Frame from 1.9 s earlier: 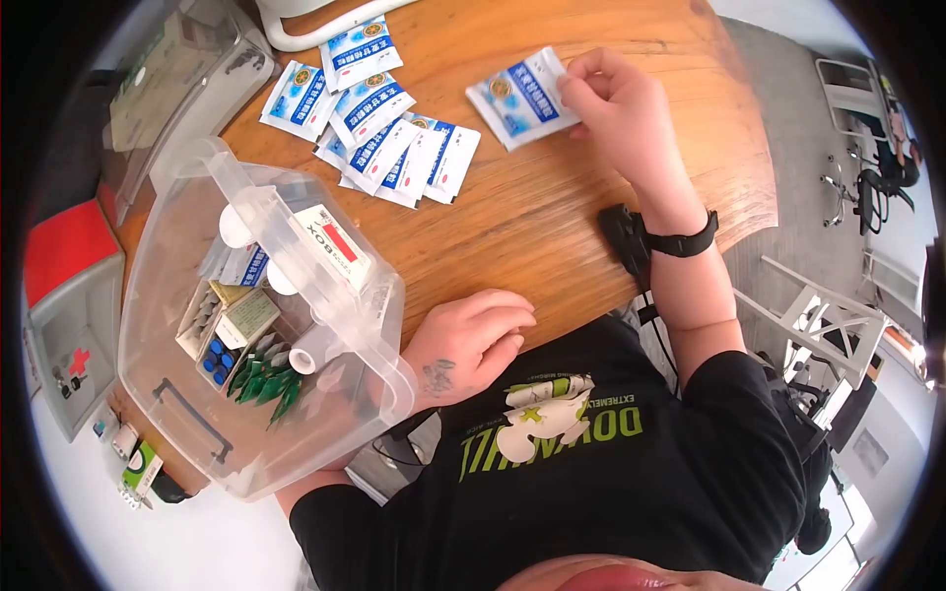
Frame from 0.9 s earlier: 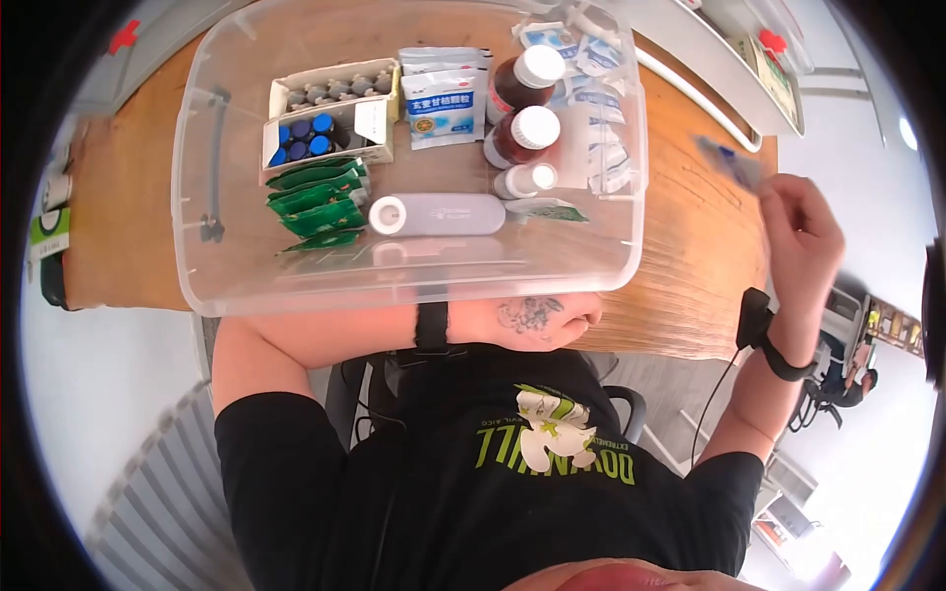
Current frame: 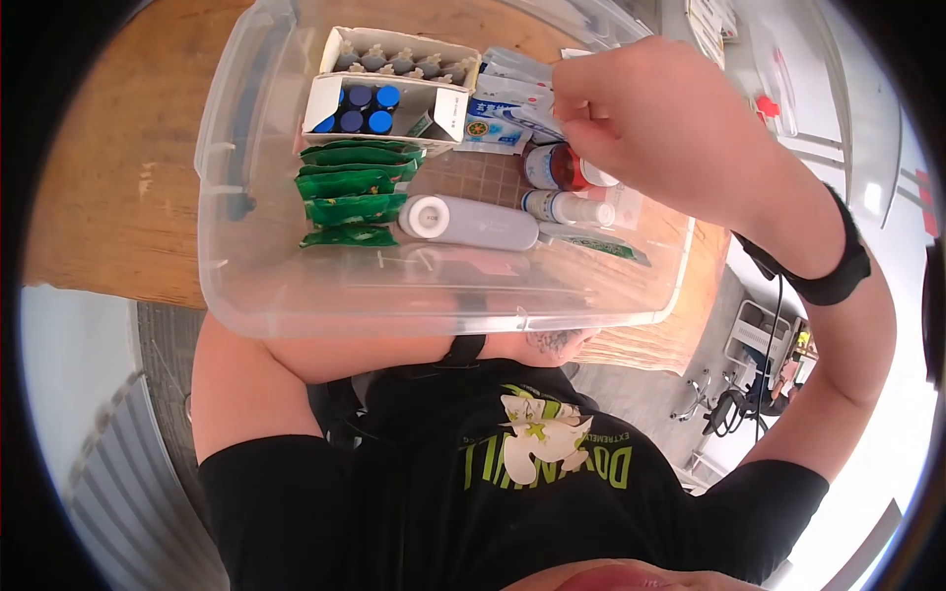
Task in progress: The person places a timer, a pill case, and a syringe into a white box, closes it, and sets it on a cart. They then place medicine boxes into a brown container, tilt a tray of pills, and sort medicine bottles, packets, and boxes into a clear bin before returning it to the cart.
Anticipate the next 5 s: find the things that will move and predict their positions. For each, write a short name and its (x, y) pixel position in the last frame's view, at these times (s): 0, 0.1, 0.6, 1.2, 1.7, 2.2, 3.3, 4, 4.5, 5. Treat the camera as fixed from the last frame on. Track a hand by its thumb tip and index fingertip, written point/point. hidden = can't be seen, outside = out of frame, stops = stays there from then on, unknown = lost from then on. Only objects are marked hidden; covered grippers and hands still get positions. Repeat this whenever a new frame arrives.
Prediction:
blue and white medicine sachet: (529, 121) (531, 134) (510, 126) (500, 116) (500, 112) stops
blue and white medicine sachet: hidden hidden hidden hidden hidden hidden (681, 208) (664, 268) (628, 278) (627, 278)
left hand: (572, 333)/(576, 329) (572, 308)/(575, 313) (569, 293)/(572, 299) (566, 291)/(569, 294) (574, 334)/(576, 330) (580, 338)/(585, 337) (578, 333)/(596, 324) (601, 320)/(606, 242) (611, 293)/(601, 305) (610, 298)/(604, 306)
right hand: (580, 118)/(593, 115) (581, 108)/(593, 104) (561, 108)/(574, 107) (553, 197)/(538, 191) (525, 168)/(532, 169) (734, 190)/(685, 159) (691, 213)/(688, 211) (681, 242)/(674, 228) (677, 250)/(658, 246) (656, 269)/(653, 259)

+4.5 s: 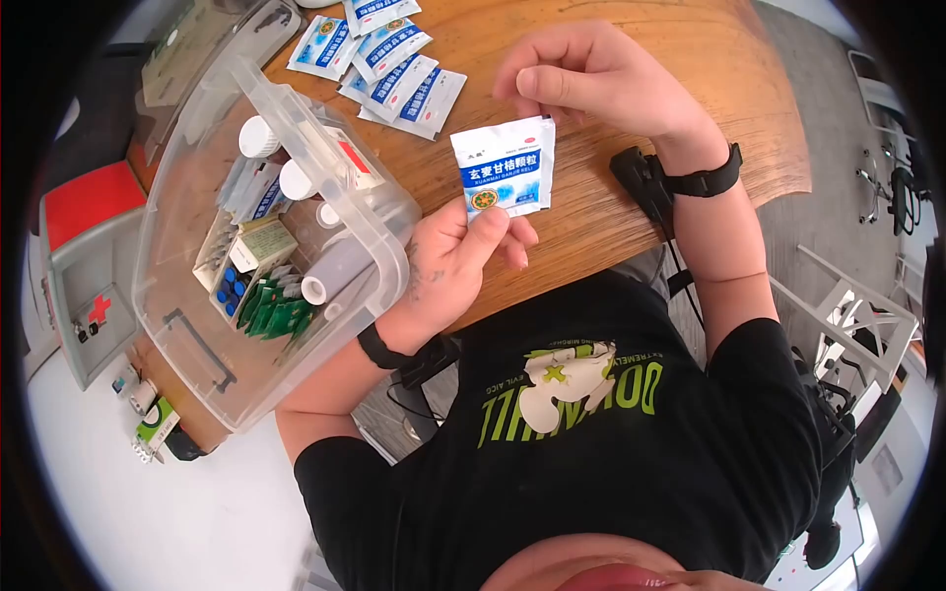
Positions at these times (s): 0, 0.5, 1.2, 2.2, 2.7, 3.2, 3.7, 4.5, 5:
blue and white medicine sachet: (504, 170) (514, 167) (535, 171) (213, 279) (280, 227) (266, 207) (274, 201) stops
left hand: (496, 206)/(522, 215) (498, 213)/(527, 212) (514, 227)/(526, 245) (519, 250)/(517, 215) (515, 229)/(488, 216) (519, 251)/(521, 229) (520, 246)/(528, 221) (527, 256)/(545, 229) (527, 256)/(548, 230)
right hand: (517, 84)/(505, 98) (525, 128)/(513, 120) (537, 145)/(534, 130) (203, 249)/(181, 262) (284, 206)/(281, 201) (268, 180)/(271, 179) (188, 246)/(177, 230) (447, 47)/(461, 51) (417, 45)/(447, 56)

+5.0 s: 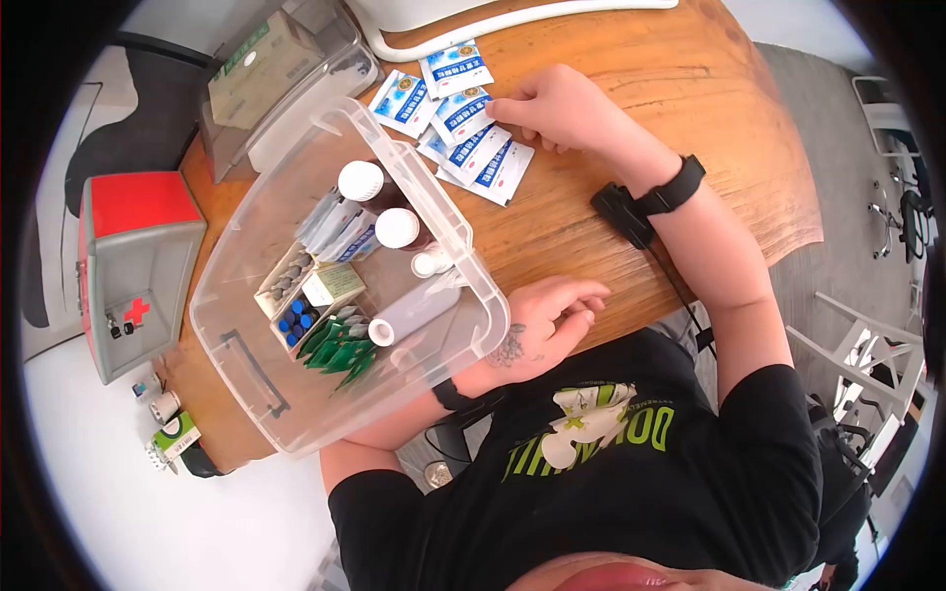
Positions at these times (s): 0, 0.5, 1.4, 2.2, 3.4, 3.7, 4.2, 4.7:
blue and white medicine sachet: (464, 112) (592, 124) (591, 267) (643, 107) (351, 265) (354, 256) (363, 251) (363, 251)
left hand: (582, 316)/(601, 293) (584, 315)/(602, 295) (577, 293)/(581, 297) (586, 318)/(595, 292) (580, 317)/(576, 309) (585, 303)/(589, 293) (583, 315)/(593, 306) (587, 318)/(600, 302)
right hand: (493, 117)/(516, 129) (615, 109)/(614, 111) (627, 244)/(621, 237) (703, 115)/(672, 54) (357, 251)/(359, 248) (357, 239)/(358, 236) (321, 227)/(304, 225) (503, 46)/(516, 38)

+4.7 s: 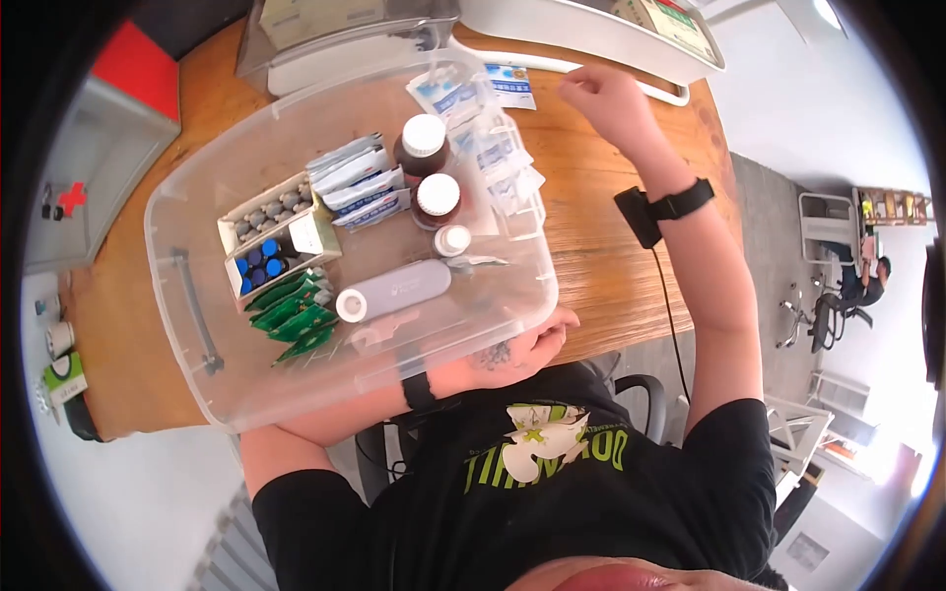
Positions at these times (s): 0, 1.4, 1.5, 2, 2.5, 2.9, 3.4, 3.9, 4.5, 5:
blue and white medicine sachet: (508, 86) (625, 324) (625, 318) (586, 313) (658, 199) (343, 269) (364, 247) (357, 233) (361, 222) (368, 221)
left hand: (554, 336)/(567, 324) (556, 304)/(560, 259) (554, 299)/(561, 258) (563, 328)/(564, 310) (560, 338)/(570, 303) (555, 335)/(565, 319) (550, 330)/(545, 318) (554, 329)/(557, 320) stops
right hand: (559, 89)/(566, 87) (644, 285)/(649, 281) (636, 297)/(639, 293) (619, 288)/(609, 276) (706, 235)/(718, 224) (383, 246)/(366, 240) (389, 227)/(392, 216) (383, 218)/(384, 207) (397, 192)/(390, 185) (351, 201)/(352, 183)

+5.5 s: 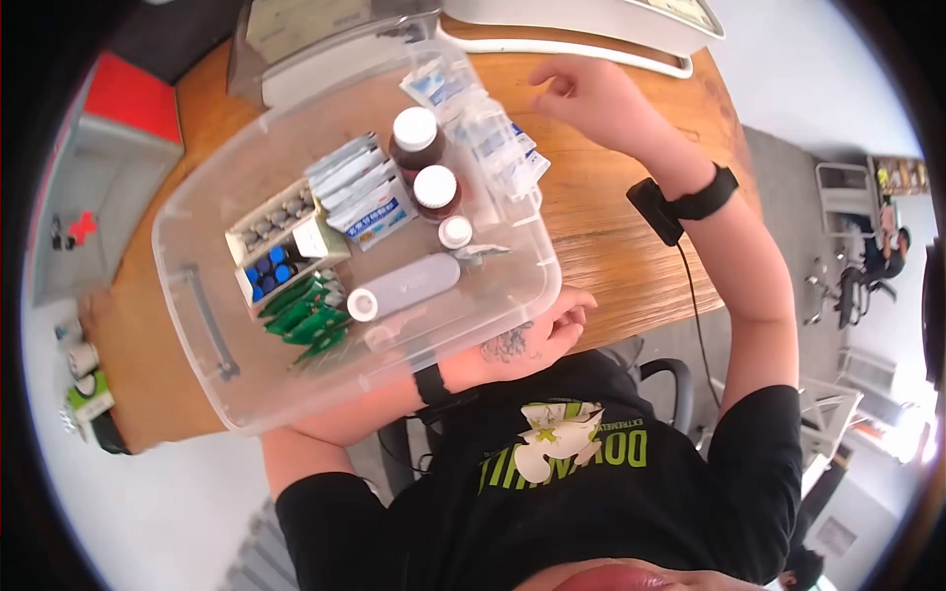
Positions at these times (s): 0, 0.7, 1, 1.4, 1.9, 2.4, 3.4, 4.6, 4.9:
blue and white medicine sachet: (440, 84) (469, 109) (546, 156) (543, 161) (580, 159) (590, 178) (606, 149) (360, 254) (384, 242)
blue and white medicine sachet: hidden (544, 210) (564, 246) stops
right hand: (534, 100)/(538, 84) (502, 180)/(473, 133) (579, 168)/(566, 134) (579, 159)/(571, 124) (623, 144)/(631, 136) (616, 163)/(615, 133) (632, 137)/(627, 114) (337, 254)/(336, 247) (365, 229)/(369, 219)

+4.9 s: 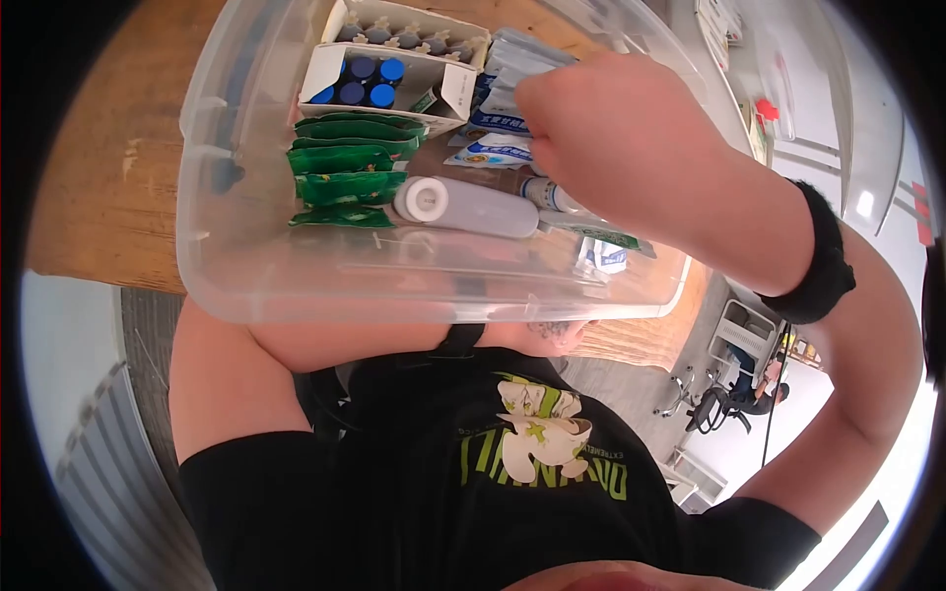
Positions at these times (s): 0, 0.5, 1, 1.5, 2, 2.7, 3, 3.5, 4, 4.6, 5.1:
blue and white medicine sachet: hidden hidden hidden (599, 243) (631, 244) (589, 300) (586, 316) (761, 287) (545, 162) (495, 147) (495, 147)
left hand: (575, 320)/(583, 315) (568, 318)/(580, 313) (581, 327)/(599, 316) (571, 332)/(601, 317) (583, 333)/(623, 299) (586, 337)/(605, 328) (576, 343)/(584, 337) (584, 341)/(591, 329) (576, 337)/(590, 327) stops
right hand: (547, 133)/(553, 127) (551, 136)/(546, 116) (755, 205)/(764, 180) (627, 241)/(626, 218) (664, 270)/(652, 275) (645, 299)/(651, 276) (635, 311)/(636, 303) (795, 319)/(801, 313) (635, 162)/(639, 157) (568, 126)/(570, 109) (733, 225)/(735, 218)

